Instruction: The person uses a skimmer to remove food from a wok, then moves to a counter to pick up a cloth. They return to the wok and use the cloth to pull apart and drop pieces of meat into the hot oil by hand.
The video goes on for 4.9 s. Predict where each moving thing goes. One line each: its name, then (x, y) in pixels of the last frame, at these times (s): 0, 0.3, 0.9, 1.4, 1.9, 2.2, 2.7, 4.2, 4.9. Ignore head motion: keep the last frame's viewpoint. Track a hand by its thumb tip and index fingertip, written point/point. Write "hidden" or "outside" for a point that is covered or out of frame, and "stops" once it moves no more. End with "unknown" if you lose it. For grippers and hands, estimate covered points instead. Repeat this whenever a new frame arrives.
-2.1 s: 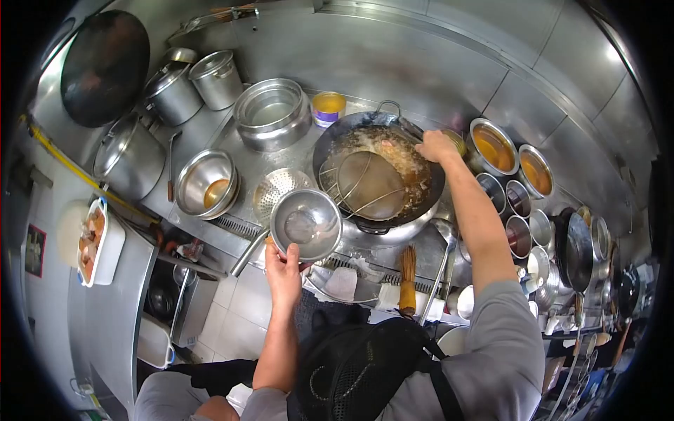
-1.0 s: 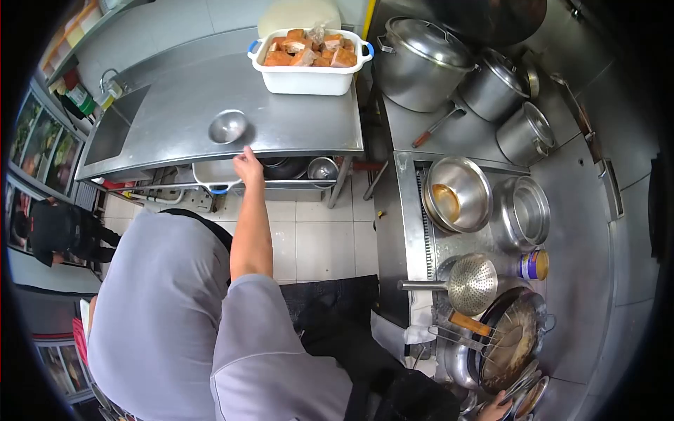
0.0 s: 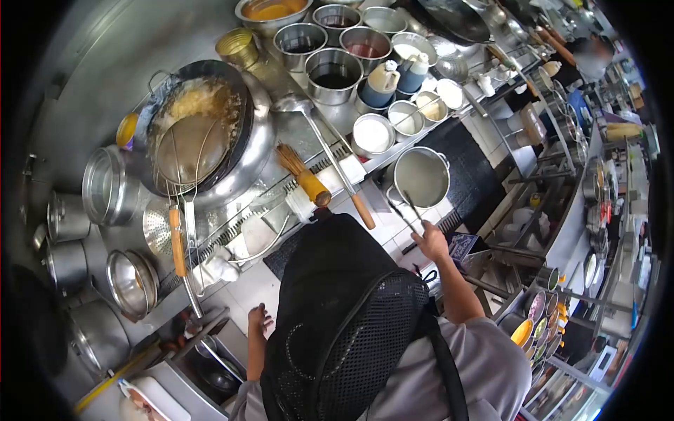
perforated steel skimmer: (160, 229) (160, 229) (160, 229) (168, 227) (161, 234) (148, 239) (126, 250) (109, 250) (101, 195)
fine mesh strainer with metal handle: (192, 149) (192, 149) (192, 149) (192, 149) (192, 149) (192, 149) (191, 149) (154, 103) (178, 72)
metal tongs: (409, 214) (394, 207) hidden hidden hidden hidden hidden hidden hidden
left hand: (263, 300)/(264, 305) (263, 296)/(266, 298) (171, 320)/(173, 321) (191, 288)/(194, 289) (192, 288)/(195, 286) (183, 292)/(185, 291) (178, 299)/(175, 300) (166, 300)/(161, 303) (144, 261)/(137, 263)
right hand: (414, 232)/(424, 221) (398, 219)/(406, 208) (385, 186)/(393, 178) (222, 256)/(224, 243) (199, 266)/(207, 261) (209, 281)/(215, 268) (191, 256)/(204, 258) (226, 144)/(208, 130) (254, 126)/(241, 108)

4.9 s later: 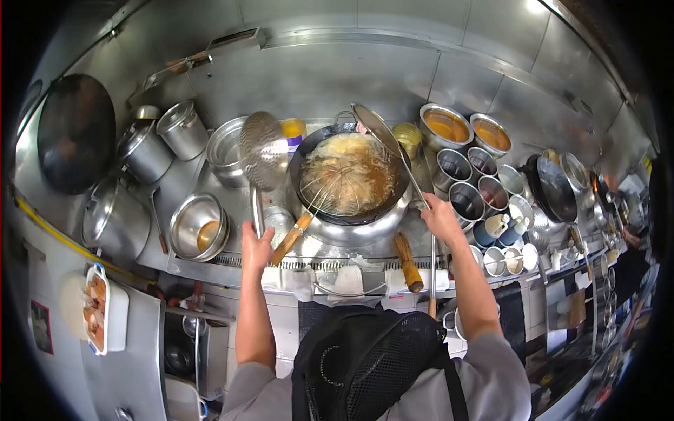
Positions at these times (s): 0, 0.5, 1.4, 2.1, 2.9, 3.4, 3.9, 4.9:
perforated steel skimmer: (263, 152) (338, 138) (284, 150) (263, 175) (335, 131) (310, 122) (330, 138) (297, 150)
fine mesh strainer with metal handle: (376, 129) (359, 134) (345, 155) (333, 179) (370, 133) (377, 136) (351, 99) (384, 132)
left hand: (270, 226)/(257, 222) (332, 190)/(317, 185) (289, 231)/(271, 224) (276, 252)/(263, 247) (319, 173)/(306, 162) (325, 177)/(308, 175) (341, 184)/(341, 191) (312, 199)/(311, 206)
right hand: (428, 209)/(424, 192) (418, 220)/(413, 201) (404, 231)/(399, 214) (383, 250)/(378, 231) (397, 196)/(396, 186) (400, 201)/(402, 197) (401, 203)/(398, 185) (426, 204)/(420, 197)

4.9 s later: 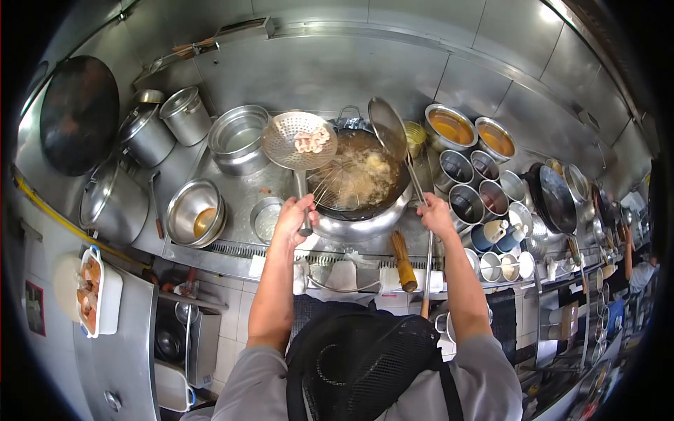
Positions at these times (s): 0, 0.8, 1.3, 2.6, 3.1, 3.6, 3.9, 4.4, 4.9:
perforated steel skimmer: (299, 141) (319, 146) (331, 143) (304, 120) (279, 125) (281, 123) (316, 118) (372, 115) (334, 128)
fine mesh strainer with metal handle: (388, 128) (358, 105) (343, 117) (388, 137) (359, 120) (379, 116) (398, 128) (395, 140) (375, 108)
left hand: (311, 192)/(309, 198) (329, 191)/(327, 198) (344, 183)/(343, 188) (309, 185)/(291, 179) (297, 196)/(283, 194) (293, 188)/(280, 188) (316, 168)/(298, 159) (359, 165)/(343, 158) (343, 172)/(343, 179)
right hand: (425, 204)/(419, 197) (396, 199)/(393, 191) (385, 208)/(380, 197) (404, 204)/(401, 199) (395, 196)/(390, 189) (415, 196)/(412, 184) (429, 202)/(423, 195) (398, 203)/(400, 199) (406, 193)/(404, 187)

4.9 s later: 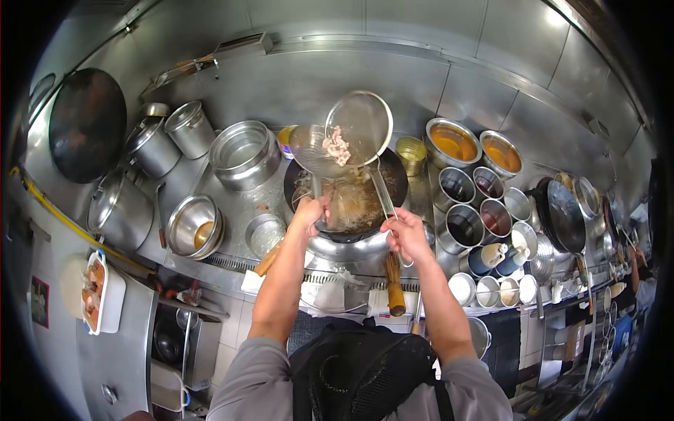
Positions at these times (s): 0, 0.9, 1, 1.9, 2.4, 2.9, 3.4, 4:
perforated steel skimmer: (319, 149) (285, 147) (288, 145) (301, 145) (294, 139) (286, 130) (287, 126) (288, 133)
fine mesh strainer with metal handle: (358, 128) (354, 149) (370, 146) (366, 141) (354, 132) (344, 149) (348, 145) (366, 137)
left hand: (329, 195)/(328, 202) (291, 198)/(291, 207) (296, 197)/(295, 205) (317, 195)/(314, 201) (291, 184)/(292, 190) (284, 181)/(287, 186) (287, 181)/(290, 186) (289, 186)/(288, 189)
right hand: (390, 219)/(388, 212) (395, 228)/(392, 218) (404, 231)/(401, 220) (393, 220)/(394, 217) (390, 211)/(384, 202) (396, 213)/(391, 202) (390, 215)/(386, 207) (415, 201)/(410, 193)

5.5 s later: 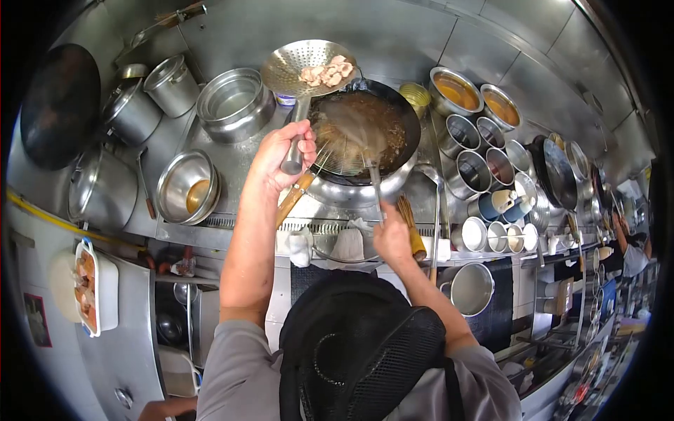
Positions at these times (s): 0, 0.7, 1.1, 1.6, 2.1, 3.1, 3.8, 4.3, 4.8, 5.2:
perforated steel skimmer: (309, 69) (349, 90) (403, 114) (386, 114) (489, 254) outside outside (454, 224) (241, 185) (265, 188)
fine mesh strainer with metal handle: (356, 124) (336, 140) stops
left hand: (305, 119)/(308, 126) (349, 159)/(353, 166) (407, 178)/(406, 188) (328, 237)/(335, 230) (399, 316)/(398, 308) outside (445, 418)/(448, 414) (319, 266)/(320, 258) (209, 283)/(206, 278) (244, 236)/(238, 228)
right hand: (381, 221)/(387, 198) (337, 230)/(357, 212) (403, 168)/(404, 188) (388, 171)/(385, 181) (449, 353)/(447, 351) outside outside (434, 321)/(432, 309) (243, 235)/(245, 240) (258, 250)/(265, 241)

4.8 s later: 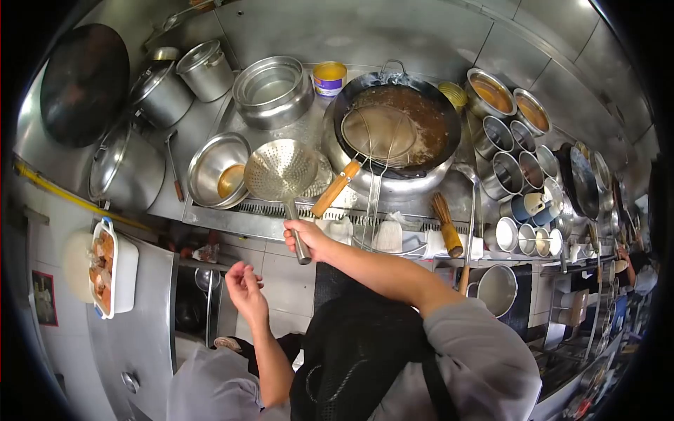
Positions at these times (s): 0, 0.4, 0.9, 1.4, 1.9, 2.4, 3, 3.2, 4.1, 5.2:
perforated steel skimmer: (281, 171) (307, 174) (307, 172) (307, 172) (307, 172) (307, 172) (307, 172) (307, 172) hidden hidden
fine mesh strainer with metal handle: (378, 132) (378, 132) (386, 114) (394, 138) (403, 136) (446, 115) (397, 131) (394, 134) (571, 293) hidden
wire spider with wooden handle: (374, 134) (374, 134) (379, 124) (371, 84) (374, 89) (398, 127) (392, 121) (390, 126) (570, 295) hidden
left hand: (247, 268)/(243, 263) (291, 220)/(285, 211) (338, 190)/(335, 164) (339, 159)/(332, 135) (340, 162)/(333, 139) (356, 180)/(350, 153) (325, 181)/(319, 163) (324, 191)/(318, 172) (468, 297)/(482, 276) (506, 373)/(511, 374)
right hand: (285, 220)/(287, 225) (301, 236)/(308, 228) (407, 196)/(418, 167) (469, 237)/(460, 214) (459, 218)/(457, 199) (459, 202)/(467, 180) (348, 201)/(380, 179) (336, 206)/(370, 181) (588, 302)/(606, 297) outside

